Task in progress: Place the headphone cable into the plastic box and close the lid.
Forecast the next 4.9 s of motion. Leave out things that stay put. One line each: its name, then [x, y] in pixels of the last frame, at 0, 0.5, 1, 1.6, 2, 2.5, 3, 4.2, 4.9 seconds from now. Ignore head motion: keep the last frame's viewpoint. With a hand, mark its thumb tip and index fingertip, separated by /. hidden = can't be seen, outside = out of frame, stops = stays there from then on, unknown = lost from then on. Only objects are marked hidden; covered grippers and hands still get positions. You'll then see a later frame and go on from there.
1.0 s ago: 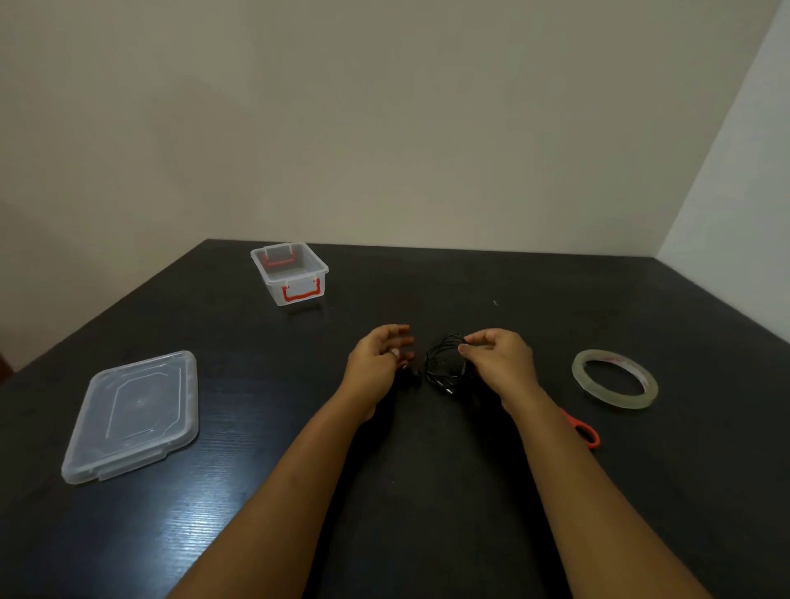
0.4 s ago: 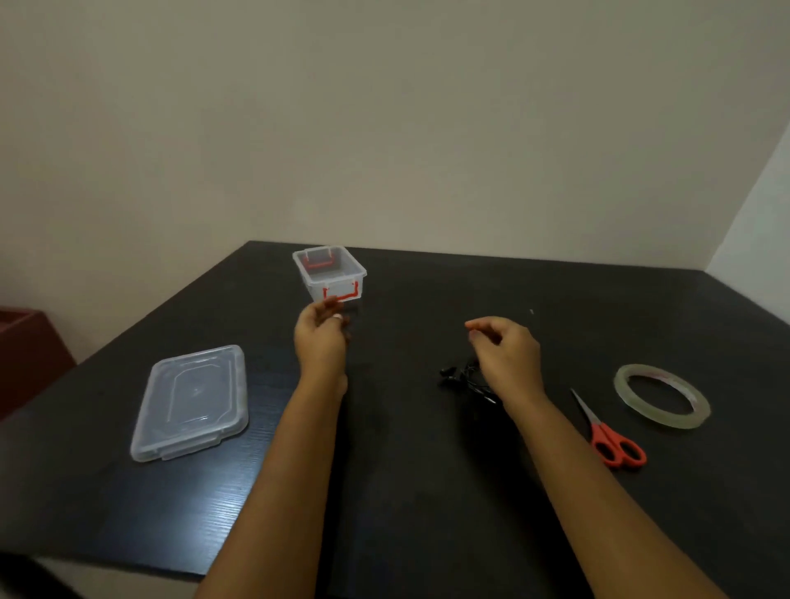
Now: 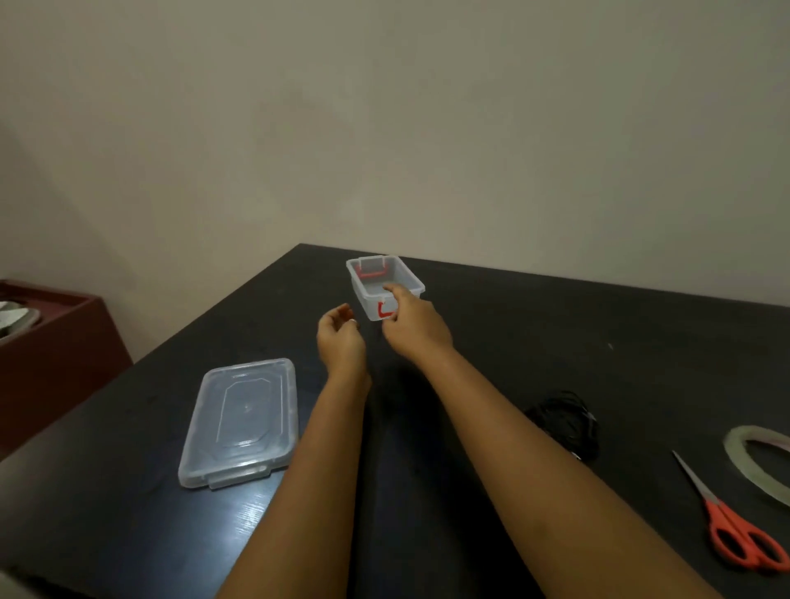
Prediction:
coiled black headphone cable: [567, 424] [567, 424] [567, 424] [559, 422] [559, 416] [568, 335] [491, 413] [507, 468] [501, 460]
clear plastic box with red latches: [384, 285] [387, 287] [430, 406] [436, 427] [453, 422] [489, 422] [491, 427] stops
left hand: [352, 325]/[347, 307] [350, 314]/[343, 295] [376, 382]/[359, 355] [389, 413]/[372, 380] [412, 407]/[394, 372] [440, 393]/[425, 368] [419, 384]/[445, 383] [431, 399]/[453, 384] [418, 408]/[431, 375]
right hand: [387, 318]/[385, 280] [383, 306]/[396, 300] [470, 458]/[475, 441] [589, 415]/[598, 418] [587, 401]/[592, 414] [600, 296]/[593, 302] [505, 386]/[508, 395] [467, 432]/[458, 422] [466, 364]/[460, 378]

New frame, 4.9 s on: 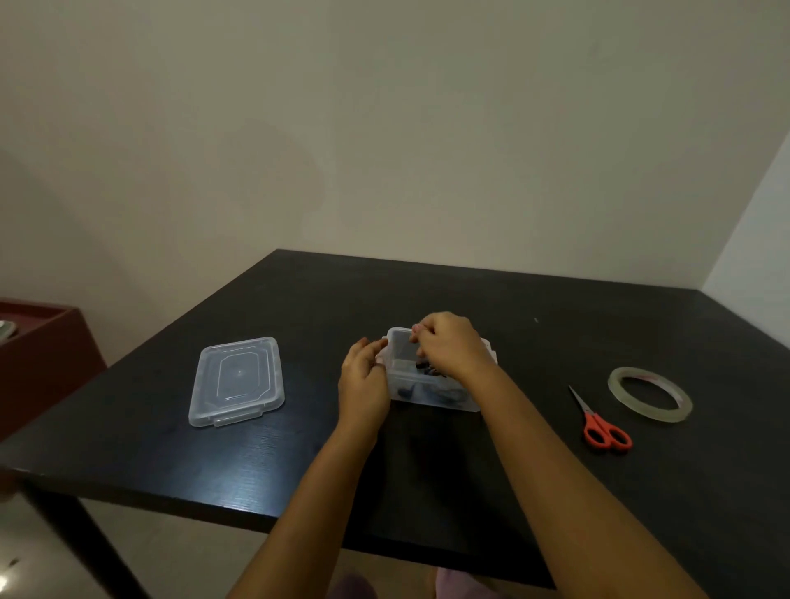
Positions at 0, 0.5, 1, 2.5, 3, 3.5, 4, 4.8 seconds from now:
coiled black headphone cable: [432, 380] [436, 394] [436, 394] [436, 394] [436, 394] [436, 394] [436, 394] [314, 267]
clear plastic box with red latches: [434, 374] [440, 369] [440, 369] [440, 387] [441, 389] [442, 389] [433, 375] [316, 297]
clear plastic lid: [237, 380] [239, 372] [333, 318] [445, 353] [444, 360] [445, 360] [434, 346] [310, 280]
left hand: [377, 359]/[387, 336] [212, 390]/[193, 364] [296, 335]/[290, 305] [396, 356]/[393, 338] [396, 355]/[389, 350] [391, 349]/[391, 329] [384, 339]/[374, 324] [304, 304]/[273, 292]
right hand: [413, 325]/[410, 338] [258, 394]/[265, 377] [362, 289]/[378, 275] [493, 356]/[493, 374] [487, 370]/[492, 367] [489, 369]/[493, 382] [481, 349]/[482, 363] [347, 273]/[340, 267]

